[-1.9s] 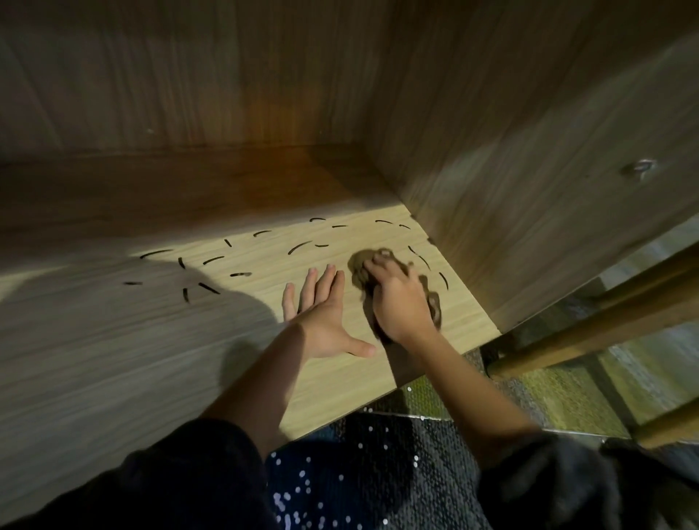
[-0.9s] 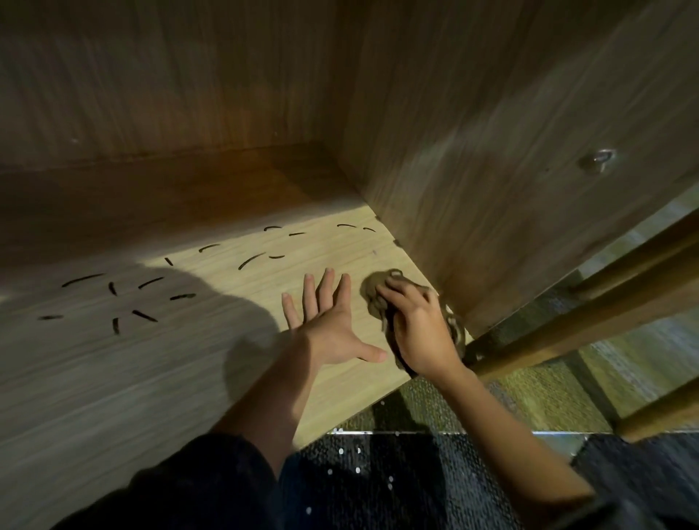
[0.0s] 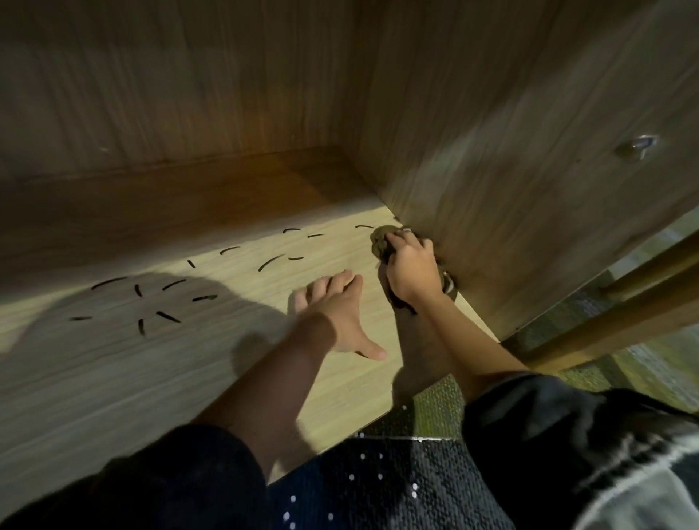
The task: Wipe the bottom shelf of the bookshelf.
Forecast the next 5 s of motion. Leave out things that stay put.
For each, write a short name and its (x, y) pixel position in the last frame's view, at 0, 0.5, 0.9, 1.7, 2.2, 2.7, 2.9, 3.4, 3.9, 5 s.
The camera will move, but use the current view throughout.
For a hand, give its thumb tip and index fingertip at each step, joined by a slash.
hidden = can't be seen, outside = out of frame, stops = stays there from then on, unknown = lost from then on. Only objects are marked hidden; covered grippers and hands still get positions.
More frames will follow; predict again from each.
brown cleaning cloth: (411, 266) (393, 253) (401, 265) (389, 274) (389, 290) (351, 320) (268, 359) (242, 384) (198, 382) (218, 366)
left hand: (387, 352)/(358, 266) (374, 354)/(345, 261) (375, 355)/(346, 263) (374, 351)/(345, 261) (355, 304)/(331, 255) (188, 434)/(199, 385) (134, 448)/(145, 400) (118, 429)/(109, 383) (138, 419)/(95, 340) (142, 452)/(90, 337)
right hand: (396, 250)/(390, 229) (378, 240)/(371, 227) (390, 252)/(381, 245) (367, 262)/(352, 240) (367, 287)/(347, 263) (315, 317)/(311, 285) (225, 372)/(219, 329) (181, 394)/(188, 350) (143, 387)/(134, 346) (174, 364)/(173, 348)

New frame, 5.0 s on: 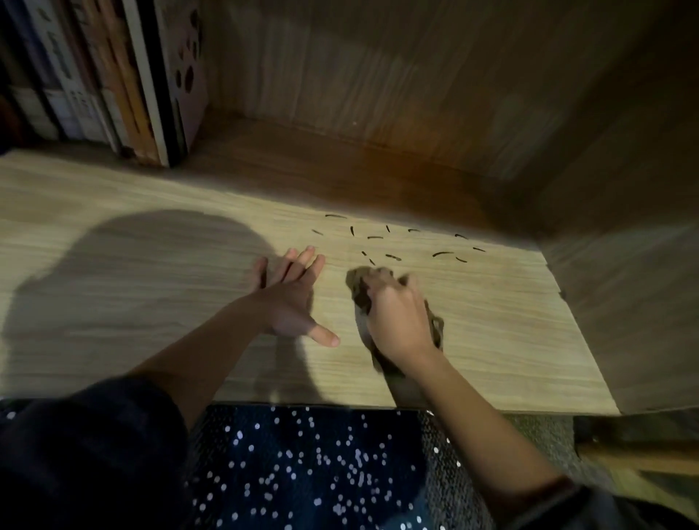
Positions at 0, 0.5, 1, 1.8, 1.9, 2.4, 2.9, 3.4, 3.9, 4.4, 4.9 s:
brown cleaning cloth: (395, 313) (385, 294) (413, 334) (409, 307) (414, 310) (418, 289) (396, 311) (313, 344) (283, 301) (302, 255) (280, 273)
left hand: (338, 343)/(324, 252) (338, 349)/(323, 258) (356, 343)/(347, 258) (379, 357)/(361, 262) (378, 354)/(360, 259) (376, 329)/(349, 264) (278, 358)/(277, 266) (284, 290)/(284, 267) (322, 290)/(319, 263) (323, 257)/(313, 220) (280, 267)/(317, 245)
right hand: (370, 296)/(366, 285) (364, 272)/(356, 251) (389, 311)/(383, 284) (386, 290)/(378, 262) (393, 293)/(381, 264) (396, 269)/(390, 247) (369, 291)/(363, 265) (376, 287)/(366, 260) (372, 294)/(366, 271) (342, 281)/(345, 251) (341, 279)/(344, 252)

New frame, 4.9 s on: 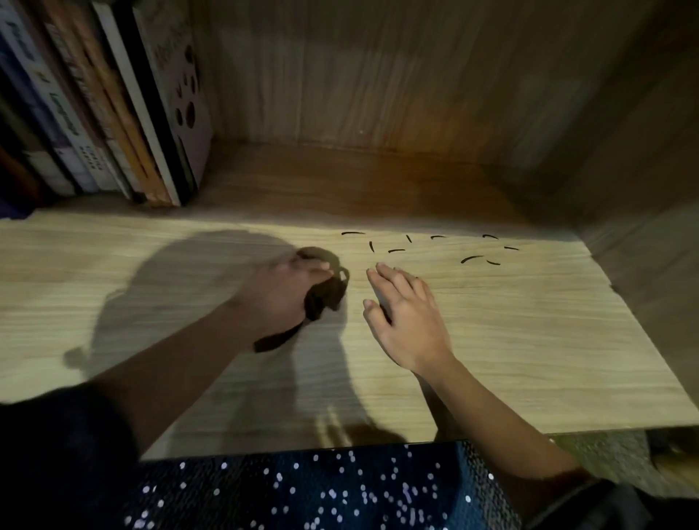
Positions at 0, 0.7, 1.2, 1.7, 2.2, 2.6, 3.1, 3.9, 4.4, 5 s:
brown cleaning cloth: (303, 295) (301, 291) (278, 265) (314, 240) (328, 229) (329, 243) (335, 247) (331, 261) (360, 264) (359, 268)
left hand: (302, 288)/(338, 261) (301, 289)/(339, 256) (297, 265)/(308, 232) (333, 245)/(363, 228) (350, 235)/(378, 221) (345, 251)/(381, 228) (350, 252)/(383, 227) (345, 258)/(364, 228) (375, 258)/(399, 235) (366, 268)/(396, 242)
right hand: (366, 296)/(367, 265) (365, 296)/(366, 263) (391, 297)/(397, 264) (392, 298)/(395, 262) (392, 294)/(398, 260) (391, 295)/(397, 261) (391, 294)/(397, 261) (425, 291)/(426, 261) (435, 310)/(435, 279) (439, 310)/(435, 277)

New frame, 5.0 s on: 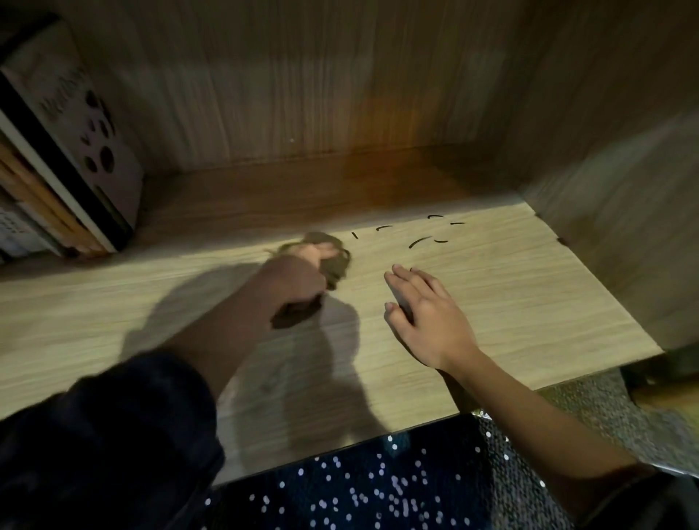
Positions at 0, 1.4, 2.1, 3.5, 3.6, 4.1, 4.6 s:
brown cleaning cloth: (309, 275) (373, 269) (384, 306) (440, 290) (472, 311) (472, 282) (447, 258)
left hand: (315, 274)/(342, 242) (350, 312)/(313, 245) (348, 316)/(311, 244) (429, 341)/(382, 256) (429, 339)/(381, 254) (429, 338)/(383, 253) (420, 321)/(383, 252)
right hand: (388, 300)/(384, 268) (348, 265)/(347, 238) (365, 305)/(345, 269) (416, 290)/(398, 259) (456, 308)/(434, 270) (459, 271)/(432, 246) (428, 250)/(412, 228)

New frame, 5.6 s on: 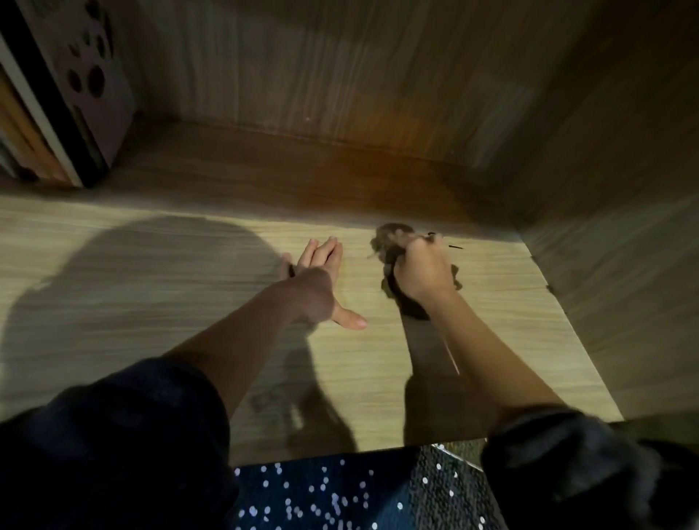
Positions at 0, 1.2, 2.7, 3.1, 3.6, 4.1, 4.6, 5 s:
brown cleaning cloth: (415, 269) (500, 291) (458, 256) (464, 267) (458, 269) (459, 258) (450, 313) (434, 232)
left hand: (365, 326)/(341, 240) (444, 336)/(409, 258) (437, 338)/(406, 255) (438, 340)/(397, 251) (440, 339)/(400, 248) (423, 341)/(409, 259) (407, 364)/(384, 267) (380, 333)/(370, 253)
right hand: (404, 256)/(396, 239) (492, 265)/(488, 258) (434, 238)/(433, 229) (443, 247)/(436, 232) (438, 251)/(423, 230) (441, 237)/(436, 230) (421, 292)/(406, 265) (414, 209)/(404, 204)

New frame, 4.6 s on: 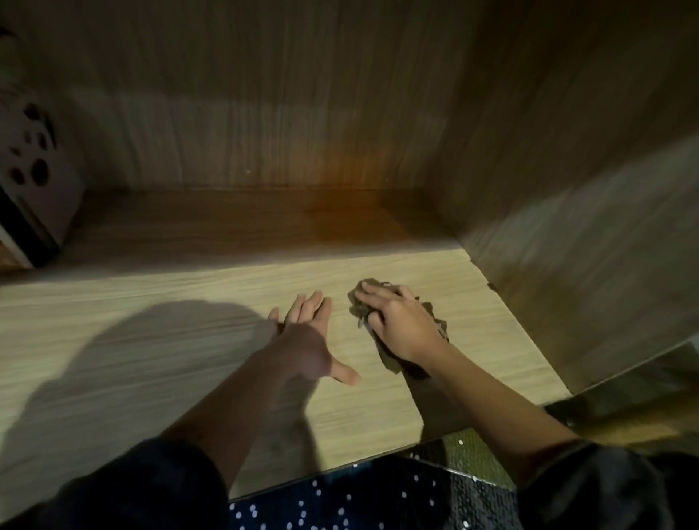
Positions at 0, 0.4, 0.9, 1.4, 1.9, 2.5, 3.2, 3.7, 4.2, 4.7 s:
brown cleaning cloth: (398, 323) (380, 253) (329, 340) (402, 397) (438, 413) (486, 316) (476, 295) (326, 338) (474, 361) (380, 416)
left hand: (360, 378)/(331, 292) (330, 353)/(315, 281) (265, 365)/(257, 317) (303, 393)/(296, 354) (367, 377)/(362, 336) (450, 367)/(412, 286) (429, 330)/(410, 281) (271, 370)/(270, 322) (279, 436)/(274, 386) (280, 437)/(279, 388)
right hand: (368, 309)/(352, 286) (357, 235)/(350, 232) (291, 335)/(274, 326) (372, 382)/(361, 351) (412, 399)/(396, 364) (468, 289)/(471, 279) (459, 273)/(461, 263) (290, 330)/(277, 315) (463, 337)/(459, 313) (369, 399)/(359, 357)

